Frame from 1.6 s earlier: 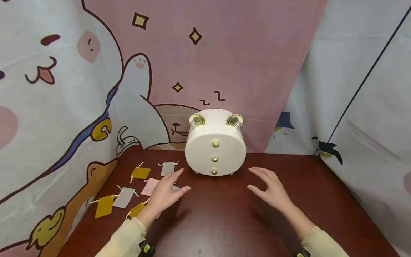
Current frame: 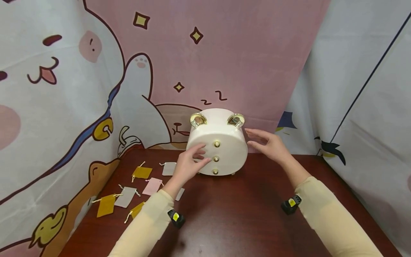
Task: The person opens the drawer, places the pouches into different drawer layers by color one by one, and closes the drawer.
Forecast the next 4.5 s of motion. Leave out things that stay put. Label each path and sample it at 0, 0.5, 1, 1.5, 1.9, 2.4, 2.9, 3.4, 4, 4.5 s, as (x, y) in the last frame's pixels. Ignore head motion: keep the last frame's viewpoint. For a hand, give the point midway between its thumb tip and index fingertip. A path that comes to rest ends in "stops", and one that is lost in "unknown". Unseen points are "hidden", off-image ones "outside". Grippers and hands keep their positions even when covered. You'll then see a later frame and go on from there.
white drawer with gold knob: (217, 142) (217, 142) (217, 142) (217, 142) (217, 142) (218, 143) (218, 149) (218, 157) (218, 163) (218, 164)
left hand: (213, 153) (221, 148) (224, 146) (224, 145) (224, 145) (224, 146) (224, 154) (225, 164) (225, 173) (225, 175)
right hand: (253, 137) (248, 133) (244, 133) stops

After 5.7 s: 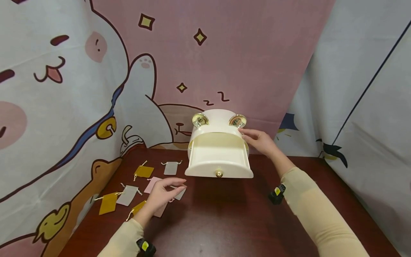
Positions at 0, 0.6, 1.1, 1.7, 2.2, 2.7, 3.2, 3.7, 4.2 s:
yellow drawstring pouch: (139, 209) (139, 209) (139, 209) (139, 209) (144, 212) (144, 211) (142, 209) (139, 195) (150, 186)
left hand: (188, 186) (163, 187) (149, 192) (148, 202) (148, 205) (149, 204) (146, 198) (142, 185) (154, 175)

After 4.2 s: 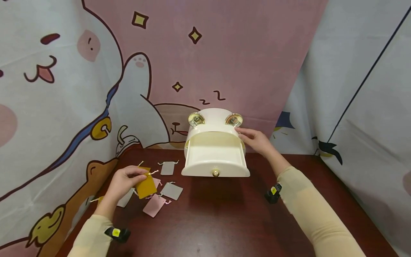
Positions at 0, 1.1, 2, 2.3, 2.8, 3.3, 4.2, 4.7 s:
yellow drawstring pouch: (146, 186) (185, 152) (218, 147) (221, 143) (226, 144) (226, 152) stops
left hand: (150, 175) (191, 139) (225, 134) (230, 131) (235, 132) (229, 132) (186, 139) (168, 154)

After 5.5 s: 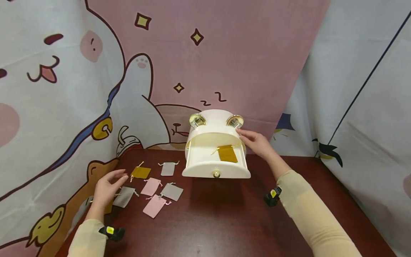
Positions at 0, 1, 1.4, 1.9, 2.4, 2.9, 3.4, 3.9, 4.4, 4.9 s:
yellow drawstring pouch: (109, 208) (109, 208) (109, 208) (109, 208) (107, 205) (107, 206) (108, 206) (112, 197) (117, 186) (140, 177)
left hand: (129, 174) (113, 190) (113, 194) (113, 196) (112, 197) (111, 199) (111, 198) (110, 188) (116, 177) (139, 167)

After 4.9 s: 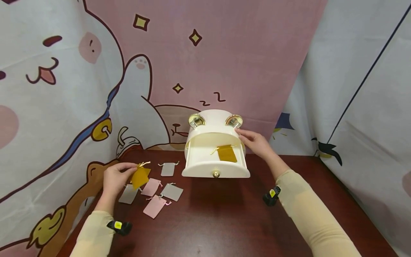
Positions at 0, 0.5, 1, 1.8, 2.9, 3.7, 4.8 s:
yellow drawstring pouch: (139, 178) (160, 163) (176, 151) (198, 146) (206, 155) stops
left hand: (139, 167) (162, 151) (179, 139) (205, 134) (203, 138) (178, 146) (146, 161)

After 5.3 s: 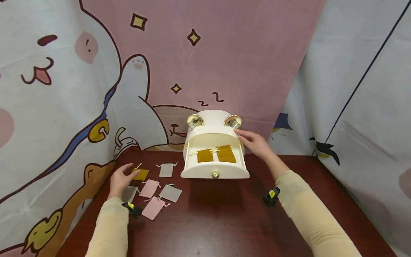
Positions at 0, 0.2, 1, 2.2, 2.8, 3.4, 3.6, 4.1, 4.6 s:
yellow drawstring pouch: (142, 174) (142, 174) (141, 174) (145, 178) (145, 177) (146, 169) (148, 166) (154, 155) (166, 147)
left hand: (139, 168) (139, 169) (140, 175) (140, 181) (139, 177) (141, 166) (142, 162) (148, 150) (159, 140)

